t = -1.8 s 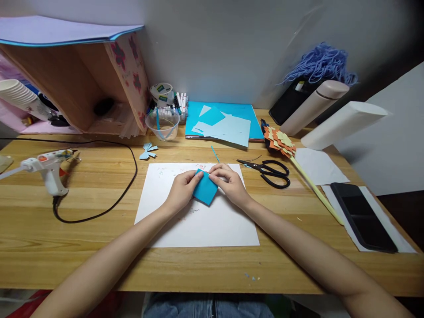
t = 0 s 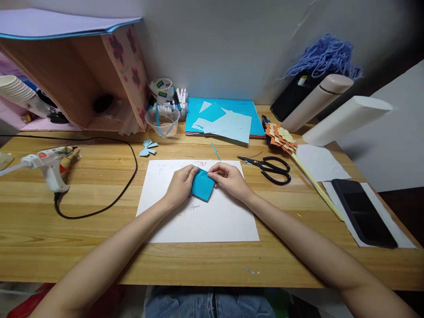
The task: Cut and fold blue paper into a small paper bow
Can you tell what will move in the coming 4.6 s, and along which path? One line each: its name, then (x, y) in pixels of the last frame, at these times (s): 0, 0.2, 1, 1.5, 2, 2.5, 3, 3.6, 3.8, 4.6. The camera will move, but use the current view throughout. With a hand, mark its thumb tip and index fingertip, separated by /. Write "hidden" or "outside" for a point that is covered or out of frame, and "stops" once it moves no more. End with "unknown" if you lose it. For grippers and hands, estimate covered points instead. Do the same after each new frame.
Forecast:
creased blue paper square: (203, 185) (202, 185) (206, 180) (204, 180) (204, 181) (209, 175) (206, 185) (202, 175) (202, 175) (201, 164)
left hand: (199, 167)/(193, 180) (199, 168)/(195, 180) (201, 170)/(203, 178) (205, 171)/(199, 179) (200, 167)/(196, 179) (202, 169)/(199, 175) (203, 170)/(193, 184) (194, 162)/(187, 178) (194, 163)/(188, 179) (201, 167)/(196, 165)
right hand: (208, 175)/(210, 175) (208, 176)/(211, 176) (212, 170)/(215, 171) (211, 172)/(213, 173) (205, 181)/(207, 170) (210, 172)/(210, 171) (204, 186)/(206, 188) (200, 186)/(204, 180) (199, 189)/(204, 179) (215, 167)/(222, 162)

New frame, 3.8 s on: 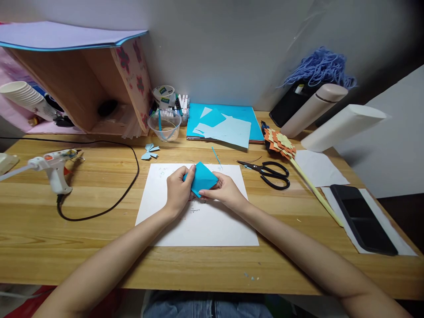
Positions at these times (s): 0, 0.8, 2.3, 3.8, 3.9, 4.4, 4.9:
creased blue paper square: (203, 179) (202, 168) (208, 185) (202, 180) (202, 180) (206, 176) (202, 173)
left hand: (195, 167)/(189, 182) (202, 171)/(197, 169) (209, 179)/(207, 181) (203, 173)/(201, 180) (203, 173)/(201, 180) (213, 186)/(204, 174) (202, 179)/(204, 171)
right hand: (200, 193)/(204, 183) (215, 171)/(222, 166) (212, 176)/(214, 169) (206, 182)/(213, 181) (208, 178)/(214, 182) (216, 169)/(218, 179) (221, 166)/(217, 173)

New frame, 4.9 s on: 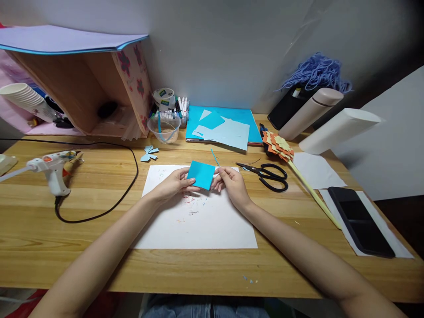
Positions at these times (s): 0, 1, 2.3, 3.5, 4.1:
left hand: (201, 181)/(203, 174) (205, 179)/(203, 184) (208, 181)/(207, 184) (207, 186)/(205, 190) (207, 186)/(205, 191)
right hand: (219, 168)/(215, 175) (209, 185)/(206, 183) (208, 180)/(210, 182) (208, 184)/(209, 185) (210, 184)/(210, 188)

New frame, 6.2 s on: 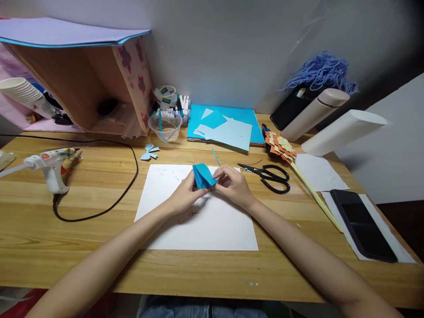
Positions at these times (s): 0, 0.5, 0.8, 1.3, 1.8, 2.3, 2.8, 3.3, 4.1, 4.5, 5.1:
creased blue paper square: (204, 177) (206, 170) (208, 165) (210, 164) (201, 177) (204, 178) (206, 174) (205, 175) (205, 175) (207, 170) (215, 174)
left hand: (208, 188)/(207, 179) (200, 179)/(199, 172) (192, 174)/(193, 170) (190, 173)/(193, 165) (193, 168)/(197, 171) (195, 169)/(203, 171) (194, 167)/(202, 166) (198, 169)/(206, 166) (195, 167)/(201, 165) (200, 175)/(190, 153) (208, 185)/(214, 167)
right hand: (215, 184)/(215, 181) (220, 176)/(229, 177) (229, 165)/(235, 169) (232, 160)/(230, 160) (222, 168)/(222, 170) (217, 174)/(216, 167) (220, 171)/(225, 156) (216, 176)/(215, 166) (216, 178)/(214, 164) (215, 180)/(212, 170) (215, 181)/(208, 173)

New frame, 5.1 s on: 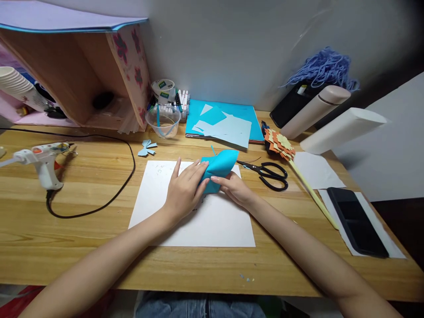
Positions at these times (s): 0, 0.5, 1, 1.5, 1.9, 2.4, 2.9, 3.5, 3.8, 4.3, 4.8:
creased blue paper square: (213, 171) (211, 175) (210, 174) (208, 173) (208, 172) (212, 171) (214, 174) (205, 191) (200, 198) (207, 172) (204, 176)
left hand: (206, 182)/(212, 164) (206, 181)/(213, 172) (204, 181)/(210, 180) (203, 182)/(210, 177) (203, 181)/(211, 176) (206, 184)/(212, 181) (207, 185)/(213, 180) (204, 178)/(202, 156) (200, 186)/(208, 177) (199, 172)/(207, 178) (209, 178)/(210, 175)
right hand: (213, 178)/(206, 170) (213, 178)/(206, 173) (213, 177)/(217, 170) (213, 182)/(212, 176) (214, 181)/(214, 178) (213, 182)/(211, 180) (211, 183)/(213, 187) (214, 177)/(212, 176) (215, 181)/(212, 180) (228, 166)/(229, 167) (222, 173)/(222, 172)

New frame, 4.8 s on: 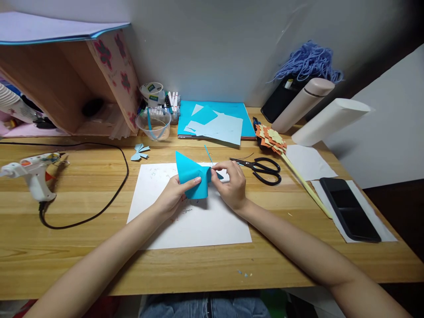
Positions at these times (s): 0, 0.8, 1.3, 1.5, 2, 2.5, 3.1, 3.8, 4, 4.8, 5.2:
creased blue paper square: (196, 177) (190, 162) (193, 168) (193, 167) (194, 178) (192, 185) (189, 185) (190, 188) (189, 190) (188, 189) (186, 189)
left hand: (201, 178)/(203, 175) (196, 177)/(198, 173) (206, 227)/(204, 239) (200, 199)/(203, 196) (198, 183)/(201, 172) (196, 182)/(200, 180) (195, 178)/(195, 174) (198, 182)/(198, 180) (198, 182)/(198, 182) (197, 184)/(199, 185) (195, 181)/(196, 182)
right hand: (214, 172)/(214, 171) (206, 181)/(217, 162) (214, 169)/(213, 164) (208, 173)/(208, 166) (203, 180)/(206, 172) (204, 179)/(202, 174) (211, 172)/(210, 172) (206, 177)/(205, 178) (205, 179)/(204, 180) (208, 180)/(206, 180) (211, 175)/(210, 171)

